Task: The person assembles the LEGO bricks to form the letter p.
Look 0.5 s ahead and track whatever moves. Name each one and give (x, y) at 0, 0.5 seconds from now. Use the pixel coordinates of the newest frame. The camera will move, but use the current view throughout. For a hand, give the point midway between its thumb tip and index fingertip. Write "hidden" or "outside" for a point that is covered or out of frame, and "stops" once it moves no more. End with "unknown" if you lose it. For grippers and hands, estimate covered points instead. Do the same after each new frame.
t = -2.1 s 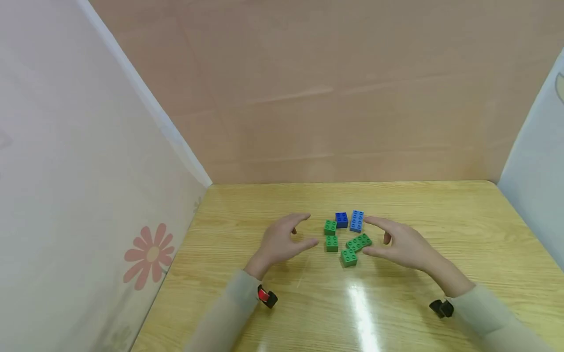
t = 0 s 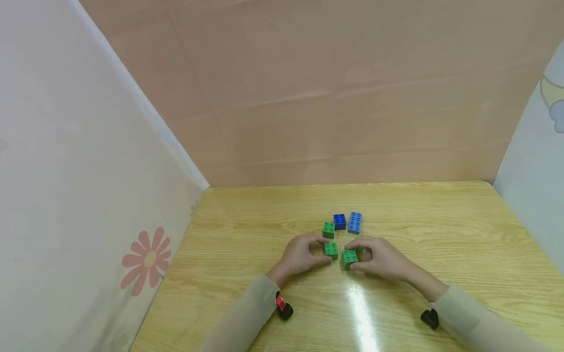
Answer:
green square brick: (330, 250) (336, 260)
left hand: (337, 255) (342, 266)

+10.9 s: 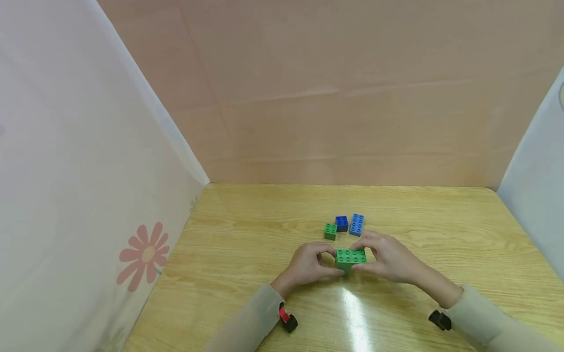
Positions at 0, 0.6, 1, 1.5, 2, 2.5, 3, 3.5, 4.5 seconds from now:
right hand: (357, 264) (357, 265) (358, 256) (360, 239) (357, 229) (352, 224) (348, 224) (348, 226) (352, 227)

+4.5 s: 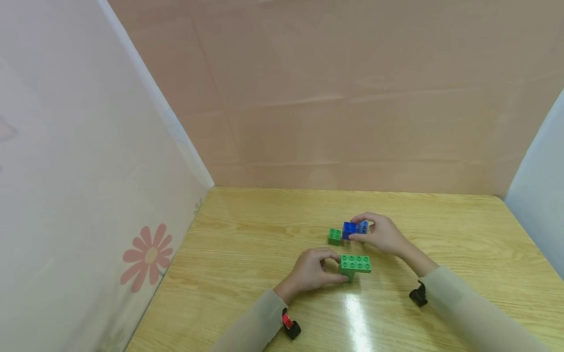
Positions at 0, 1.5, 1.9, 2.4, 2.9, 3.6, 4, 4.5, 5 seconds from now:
dark blue square brick: (350, 230) (352, 247) (350, 253) stops
right hand: (356, 232) (360, 250) (358, 257) (358, 259) (358, 258) (355, 258) (355, 258) (357, 258) (358, 247)

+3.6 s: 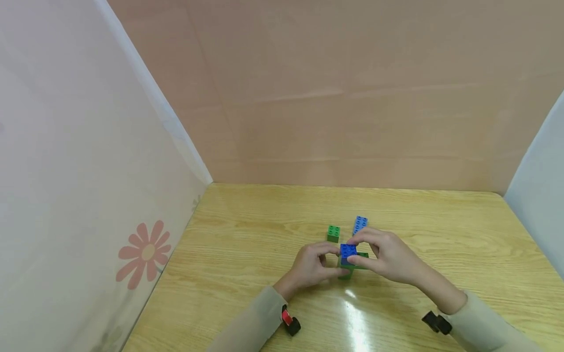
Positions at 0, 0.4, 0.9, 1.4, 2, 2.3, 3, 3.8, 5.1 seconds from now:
right hand: (354, 256) (354, 256) (355, 256) (357, 245) (357, 231) (355, 231) (342, 234) (340, 236) (349, 232)

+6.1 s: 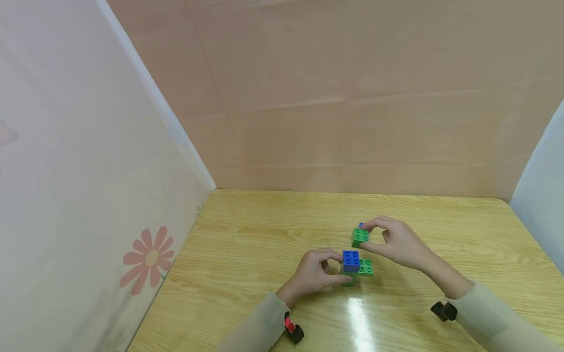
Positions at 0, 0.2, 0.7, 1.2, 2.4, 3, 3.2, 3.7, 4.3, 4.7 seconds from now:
green square brick: (360, 238) (363, 241) (371, 251) (376, 259) stops
right hand: (367, 242) (371, 244) (380, 255) (383, 264) (383, 266) (382, 266) (381, 267) (382, 238) (372, 231) (373, 232)

